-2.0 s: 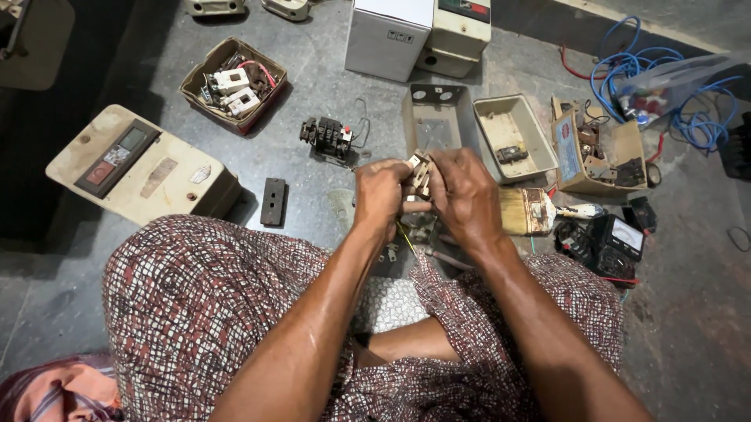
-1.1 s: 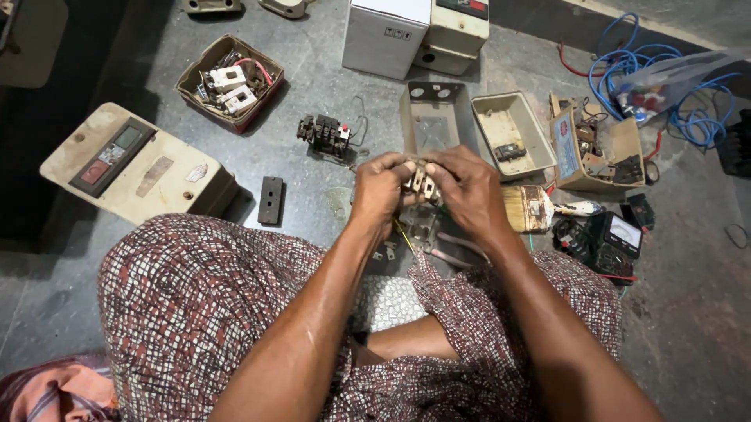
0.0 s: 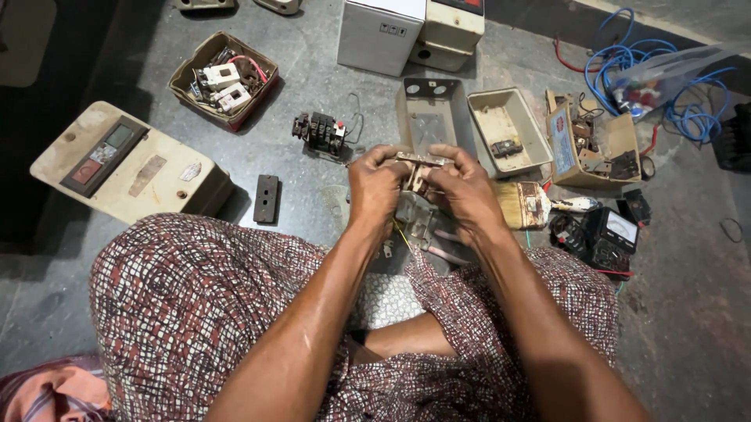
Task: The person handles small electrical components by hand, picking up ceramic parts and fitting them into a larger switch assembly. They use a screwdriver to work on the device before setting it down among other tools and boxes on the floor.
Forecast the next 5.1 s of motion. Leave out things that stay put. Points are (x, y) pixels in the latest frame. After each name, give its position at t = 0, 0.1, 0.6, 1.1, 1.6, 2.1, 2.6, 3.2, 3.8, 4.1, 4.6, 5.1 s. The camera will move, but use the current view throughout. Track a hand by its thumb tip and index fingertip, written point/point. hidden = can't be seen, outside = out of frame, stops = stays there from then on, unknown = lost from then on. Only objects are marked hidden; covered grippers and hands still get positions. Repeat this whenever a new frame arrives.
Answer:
left hand: (406, 165)/(410, 151) (405, 167)/(409, 153) (405, 166)/(407, 154) (405, 161)/(411, 152) (406, 152)/(412, 147) (409, 153)/(414, 147) (405, 155)/(410, 146) (403, 151)/(408, 144) (399, 153)/(402, 146) (397, 149)/(400, 143) (394, 148)/(399, 140) (402, 154)/(407, 144)
right hand: (427, 172)/(431, 151) (426, 173)/(433, 151) (430, 176)/(433, 152) (422, 173)/(426, 145) (421, 168)/(418, 174) (419, 167)/(416, 174) (418, 170)/(415, 176) (418, 170)/(419, 179) (420, 172)/(418, 177) (426, 174)/(421, 179) (435, 174)/(415, 179) (422, 164)/(413, 183)

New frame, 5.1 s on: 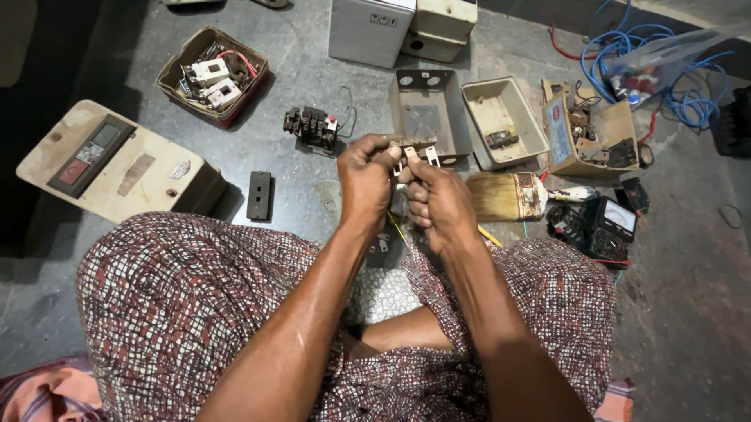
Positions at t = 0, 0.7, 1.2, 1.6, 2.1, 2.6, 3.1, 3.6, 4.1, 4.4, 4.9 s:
right hand: (416, 159)/(407, 179) (412, 160)/(409, 185) (422, 161)/(405, 173) (427, 163)/(431, 162) (423, 162)/(427, 165) (410, 190)/(425, 186) (443, 174)/(440, 169) (431, 156)/(428, 164) (425, 161)/(424, 184) (440, 159)/(445, 153) (425, 165)/(429, 149)

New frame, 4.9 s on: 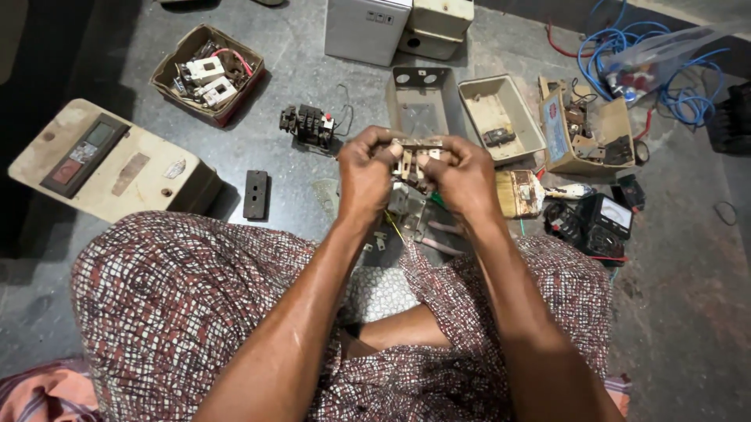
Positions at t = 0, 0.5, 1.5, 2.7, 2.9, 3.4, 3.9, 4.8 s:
left hand: (394, 147)/(402, 141) (399, 152)/(406, 146) (409, 160)/(406, 165) (402, 152)/(409, 147) (402, 154)/(408, 150) (403, 154)/(408, 148) (401, 162)/(404, 157) (348, 159)/(354, 145)
right hand: (423, 162)/(427, 146) (423, 167)/(426, 143) (427, 155)/(426, 147) (420, 163)/(417, 143) (422, 164)/(417, 146) (428, 167)/(425, 136) (412, 178)/(413, 158) (424, 173)/(423, 154)

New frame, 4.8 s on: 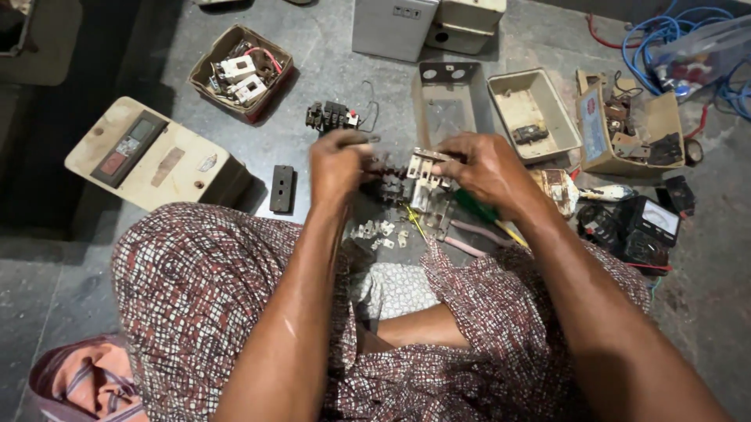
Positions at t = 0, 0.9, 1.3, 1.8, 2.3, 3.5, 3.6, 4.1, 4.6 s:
contact carrier bar with white slotted prongs: (431, 165) (374, 171) (372, 168) (371, 172) (362, 172) stops
black contactor switch body: (388, 185) (381, 193) (380, 190) (383, 192) (373, 195) stops
left hand: (362, 155)/(368, 141) (360, 184)/(365, 158) (362, 188)/(365, 159) (364, 192)/(366, 158) (351, 193)/(352, 165) (345, 176)/(351, 158) (346, 173)/(354, 156) (346, 172)/(357, 160) (346, 175)/(354, 170)
right hand: (437, 169)/(437, 150) (388, 166)/(389, 153) (386, 164)/(386, 149) (387, 170)/(387, 154) (377, 174)/(377, 155) (367, 178)/(366, 160) (366, 177)/(365, 160) (372, 176)/(375, 162) (372, 178)/(374, 165)

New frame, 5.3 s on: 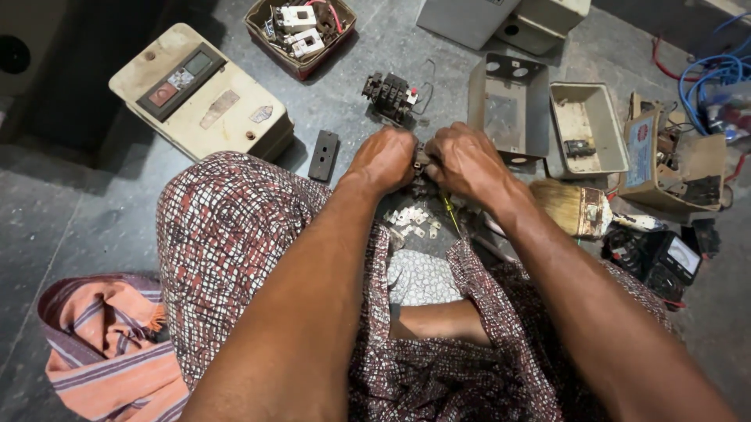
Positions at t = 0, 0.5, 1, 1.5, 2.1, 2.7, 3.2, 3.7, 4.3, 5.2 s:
contact carrier bar with white slotted prongs: (420, 158) (420, 159) (417, 160) (419, 161) (487, 132) (541, 122) (545, 126) (548, 126) (547, 128) (543, 132)
black contactor switch body: (420, 182) (419, 181) (416, 183) (417, 182) (482, 159) (527, 144) (533, 146) stops
left hand: (395, 162)/(402, 159) (397, 164)/(403, 158) (395, 162)/(403, 158) (394, 167)/(400, 158) (467, 125)/(462, 123) (518, 113)/(523, 109) (526, 119)/(530, 117) (527, 119)/(529, 118) (526, 122)/(527, 121) (522, 127)/(527, 123)
right hand: (431, 165)/(435, 157) (430, 167)/(435, 158) (427, 172)/(435, 167) (428, 174)/(427, 157) (495, 142)/(497, 121) (552, 132)/(556, 116) (555, 134)/(559, 117) (558, 136)/(557, 124) (555, 137)/(556, 124) (553, 142)/(552, 126)

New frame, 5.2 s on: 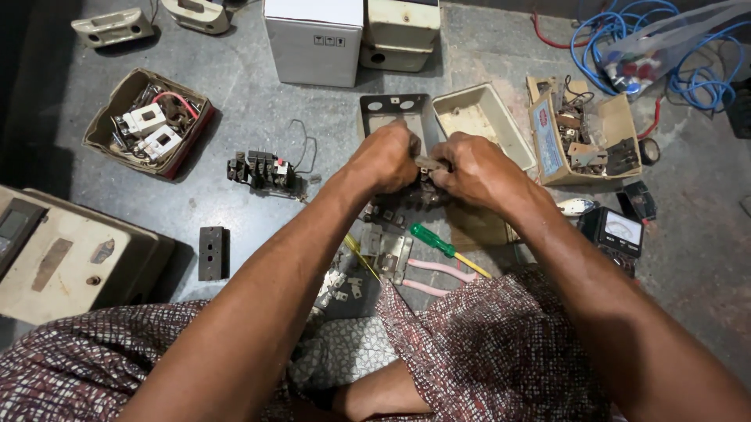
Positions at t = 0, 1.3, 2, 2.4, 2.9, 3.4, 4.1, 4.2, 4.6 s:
left hand: (404, 165)/(410, 158) (403, 205)/(403, 148) (393, 200)/(406, 149) (394, 202)/(410, 150) (401, 201)/(411, 149) (400, 177)/(409, 165) stops

